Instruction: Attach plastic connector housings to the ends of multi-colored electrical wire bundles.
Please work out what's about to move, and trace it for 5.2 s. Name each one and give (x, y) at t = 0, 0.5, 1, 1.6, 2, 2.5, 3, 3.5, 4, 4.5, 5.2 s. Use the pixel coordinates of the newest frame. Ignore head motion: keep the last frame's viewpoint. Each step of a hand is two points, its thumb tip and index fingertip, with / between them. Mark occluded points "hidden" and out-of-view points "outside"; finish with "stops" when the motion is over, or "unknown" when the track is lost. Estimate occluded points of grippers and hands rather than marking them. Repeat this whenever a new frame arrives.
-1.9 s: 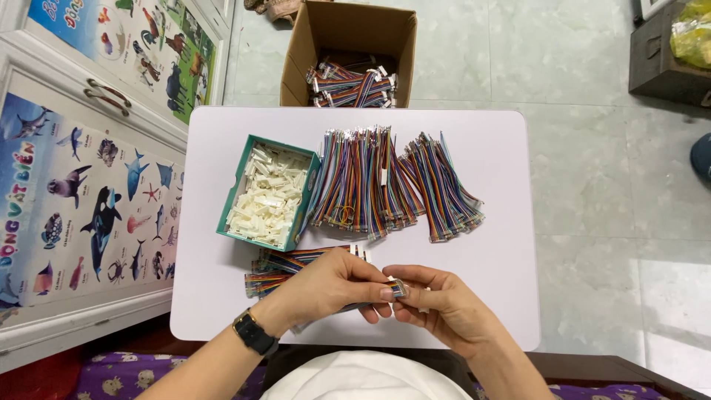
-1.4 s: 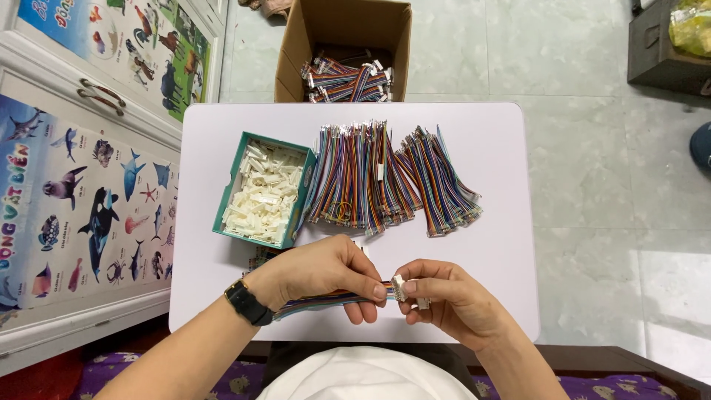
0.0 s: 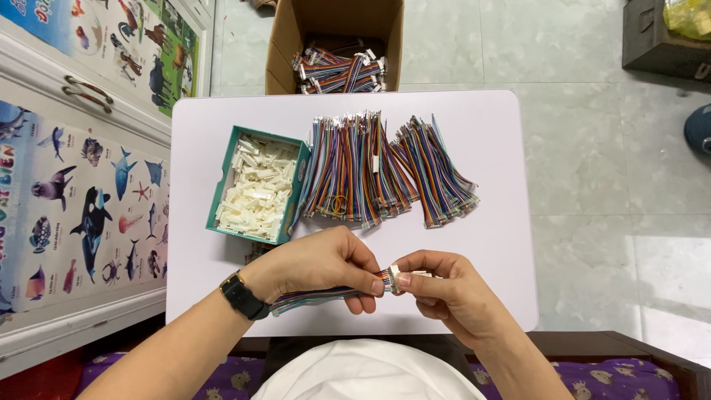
rainbow ribbon wire bundle: (329, 293) (327, 295) (335, 289) (337, 276) (315, 282) hidden hidden hidden hidden hidden hidden
rainbow ribbon wire bundle: hidden hidden hidden hidden hidden hidden (425, 189) (398, 205) (378, 289) (369, 299) (364, 289)
white plastic connector housing: (396, 279) (397, 277) (394, 276) (398, 264) (371, 270) hidden hidden hidden hidden hidden hidden
left hand: (380, 291)/(378, 299) (384, 288)/(380, 296) (378, 283)/(379, 298) (377, 276)/(367, 289) (367, 276)/(361, 284) (371, 271)/(375, 262) (391, 256)/(396, 252) (405, 236)/(409, 242) (418, 253)/(418, 265) (408, 261)/(410, 270) (398, 252)/(409, 258)
right hand: (400, 280)/(394, 273) (401, 284)/(398, 274) (394, 285)/(389, 274) (403, 269)/(397, 261) (398, 264)/(393, 261) (424, 222)/(451, 218) (436, 225)/(435, 228) (399, 267)/(398, 275) (441, 218)/(414, 233) (424, 229)/(437, 263) (419, 231)/(401, 239)

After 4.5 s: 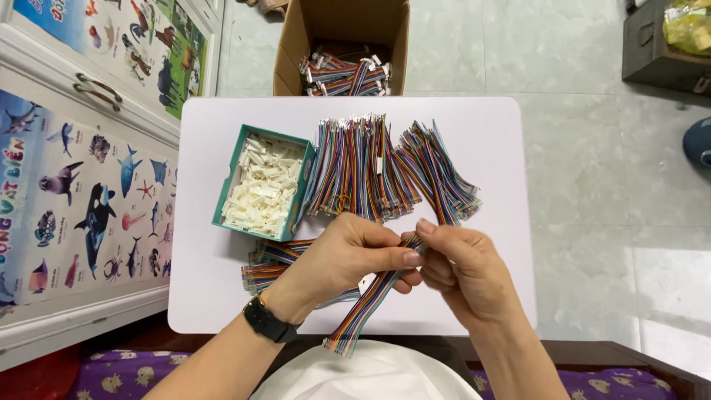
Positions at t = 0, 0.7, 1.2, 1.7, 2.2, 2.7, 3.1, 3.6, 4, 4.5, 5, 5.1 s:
rainbow ribbon wire bundle: (373, 296) (369, 286) (371, 283) (365, 287) (350, 299) (346, 303) (335, 301) (332, 296) (331, 295) (334, 296) (339, 282) (340, 279)
white plastic connector housing: hidden hidden hidden hidden (424, 256) (402, 274) (405, 286) (407, 284) (403, 280) (396, 281) (400, 268) (401, 268)
left hand: (413, 258)/(415, 267) (403, 250)/(413, 256) (402, 248)/(413, 261) (395, 252)/(408, 258) (390, 275)/(399, 282) (392, 283)/(401, 289) (384, 296)/(385, 307) (384, 290)/(386, 302) (383, 290)/(384, 299) (391, 294)/(382, 308) (391, 278)/(385, 297) (387, 278)/(380, 291)
right hand: (429, 227)/(441, 261) (424, 230)/(405, 237) (422, 224)/(401, 235) (413, 228)/(390, 241) (415, 272)/(411, 228) (409, 283)/(392, 268) (414, 286)/(400, 279) (416, 282)/(406, 276) (409, 283)/(401, 276) (398, 291)/(395, 283) (404, 276)/(400, 266) (408, 275)/(401, 265)

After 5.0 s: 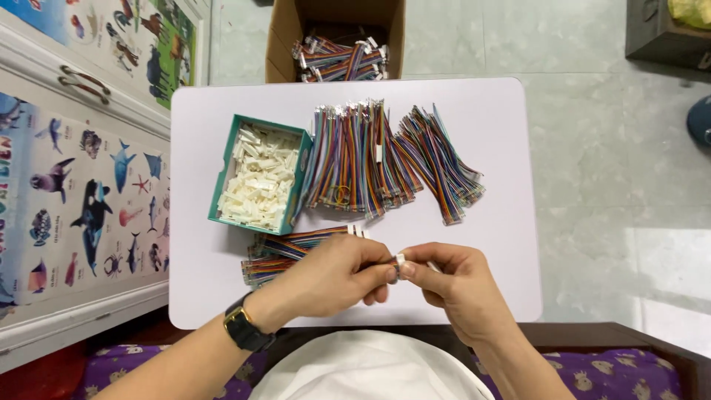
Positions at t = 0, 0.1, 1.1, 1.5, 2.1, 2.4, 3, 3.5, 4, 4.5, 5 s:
rainbow ribbon wire bundle: hidden hidden (426, 178) (409, 200) (385, 241) (383, 286) (369, 298) (366, 292) (362, 287) (367, 291) (351, 287)
left hand: (390, 275)/(385, 295) (386, 275)/(380, 288) (398, 266)/(401, 263) (414, 249)/(424, 248) (384, 185)/(400, 191) (422, 255)/(426, 262) (411, 257)/(417, 265) (403, 251)/(415, 255) (398, 253)/(406, 253) (398, 258)/(409, 252) (387, 252)/(397, 251)
right hand: (404, 272)/(399, 262) (408, 271)/(401, 261) (442, 214)/(465, 228) (425, 250)/(420, 251) (396, 307)/(390, 312) (440, 225)/(416, 232) (423, 236)/(408, 235) (421, 227)/(400, 240) (419, 229)/(401, 246) (423, 233)/(400, 242) (430, 262)/(419, 219)

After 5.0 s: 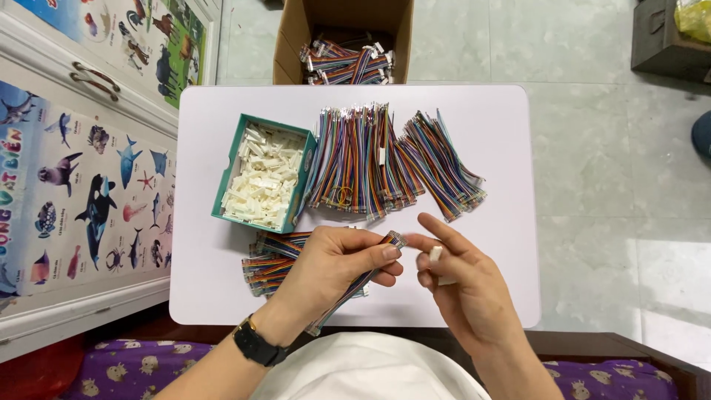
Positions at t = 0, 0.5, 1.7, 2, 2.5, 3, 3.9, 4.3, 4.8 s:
rainbow ribbon wire bundle: (354, 286) (347, 305) (338, 298) (341, 304) (338, 291) (342, 289) (326, 281) (317, 299) hidden
rainbow ribbon wire bundle: hidden hidden hidden hidden hidden hidden hidden (435, 185) (406, 210)
white plastic connector housing: (434, 254) (403, 279) (408, 287) (403, 281) (401, 278) (404, 274) (386, 272) (368, 294) hidden
left hand: (391, 253)/(401, 252) (396, 291)/(402, 297) (392, 300)/(389, 306) (395, 298)/(390, 305) (385, 283)/(380, 304) (386, 286)/(374, 302) (370, 282)/(361, 288) (372, 266)/(380, 252) (417, 246)/(425, 259)
right hand: (433, 264)/(423, 221) (409, 288)/(402, 278) (416, 288)/(405, 280) (407, 290)/(399, 283) (400, 288)/(396, 278) (406, 280)/(401, 273) (393, 270)/(387, 260) (444, 220)/(450, 230) (417, 268)/(409, 275)

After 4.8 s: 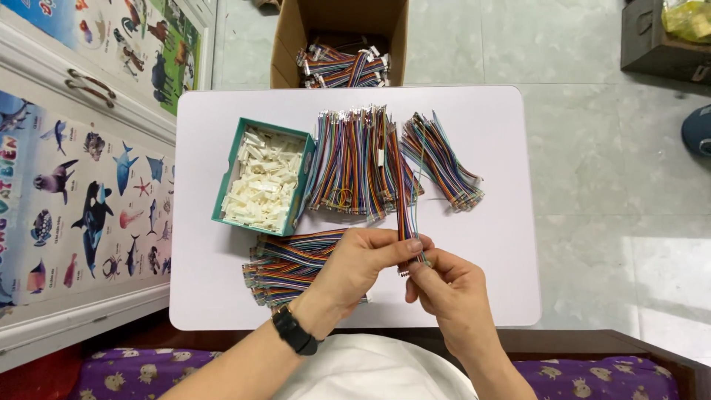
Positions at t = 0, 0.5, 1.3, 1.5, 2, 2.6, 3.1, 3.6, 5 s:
rainbow ribbon wire bundle: (405, 209) (404, 224) (387, 242) (388, 291) (386, 306) (376, 304) (375, 301) (349, 289) (343, 300)
white plastic connector housing: hidden hidden hidden hidden hidden hidden hidden (423, 255) (415, 284)
left hand: (417, 244)/(425, 256) (417, 265)/(426, 266) (380, 183)/(399, 177) (425, 258)/(432, 257) (422, 272)/(429, 277) (410, 268)/(419, 272) (410, 254)/(422, 265) (392, 256)/(401, 262) (398, 302)/(394, 312)
right hand: (417, 267)/(409, 273) (424, 274)/(414, 288) (404, 308)/(389, 313) (461, 233)/(429, 240) (440, 229)/(410, 251) (438, 230)/(453, 276) (423, 233)/(406, 237) (427, 264)/(408, 236) (425, 285)/(413, 276)

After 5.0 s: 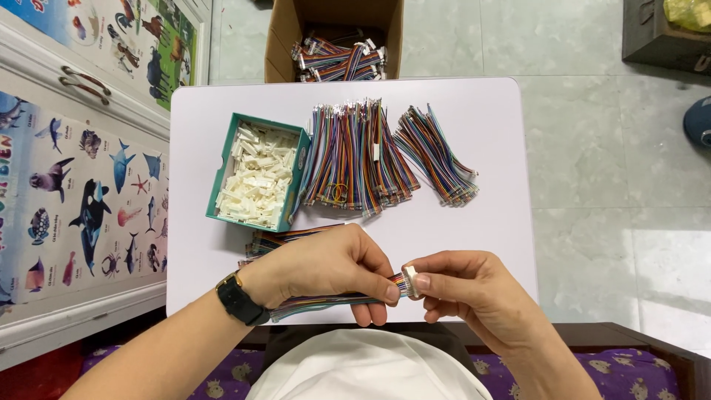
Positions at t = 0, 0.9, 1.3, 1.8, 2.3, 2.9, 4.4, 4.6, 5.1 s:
rainbow ribbon wire bundle: (339, 299) (341, 296) (340, 284) (341, 281) (336, 278) (334, 276) (313, 307) stops
white plastic connector housing: (411, 281) (408, 275) (401, 269) (401, 266) (397, 263) (393, 262) (365, 295) (365, 295) hidden
handful of white connector housings: hidden hidden hidden hidden hidden hidden hidden (247, 154) (273, 171)
left hand: (394, 300)/(389, 310) (392, 285)/(398, 297) (385, 275)/(380, 295) (385, 275)/(371, 282) (378, 271)/(370, 284) (376, 272)/(365, 279) (212, 198)/(222, 194) (216, 195)/(227, 191) (226, 186)/(238, 182)
right hand: (421, 283)/(409, 273) (413, 280)/(403, 269) (404, 275)/(397, 266) (407, 267)/(400, 258) (402, 264)/(396, 255) (398, 265)/(390, 254) (239, 196)/(244, 197) (238, 138)/(235, 154) (273, 136)/(261, 138)

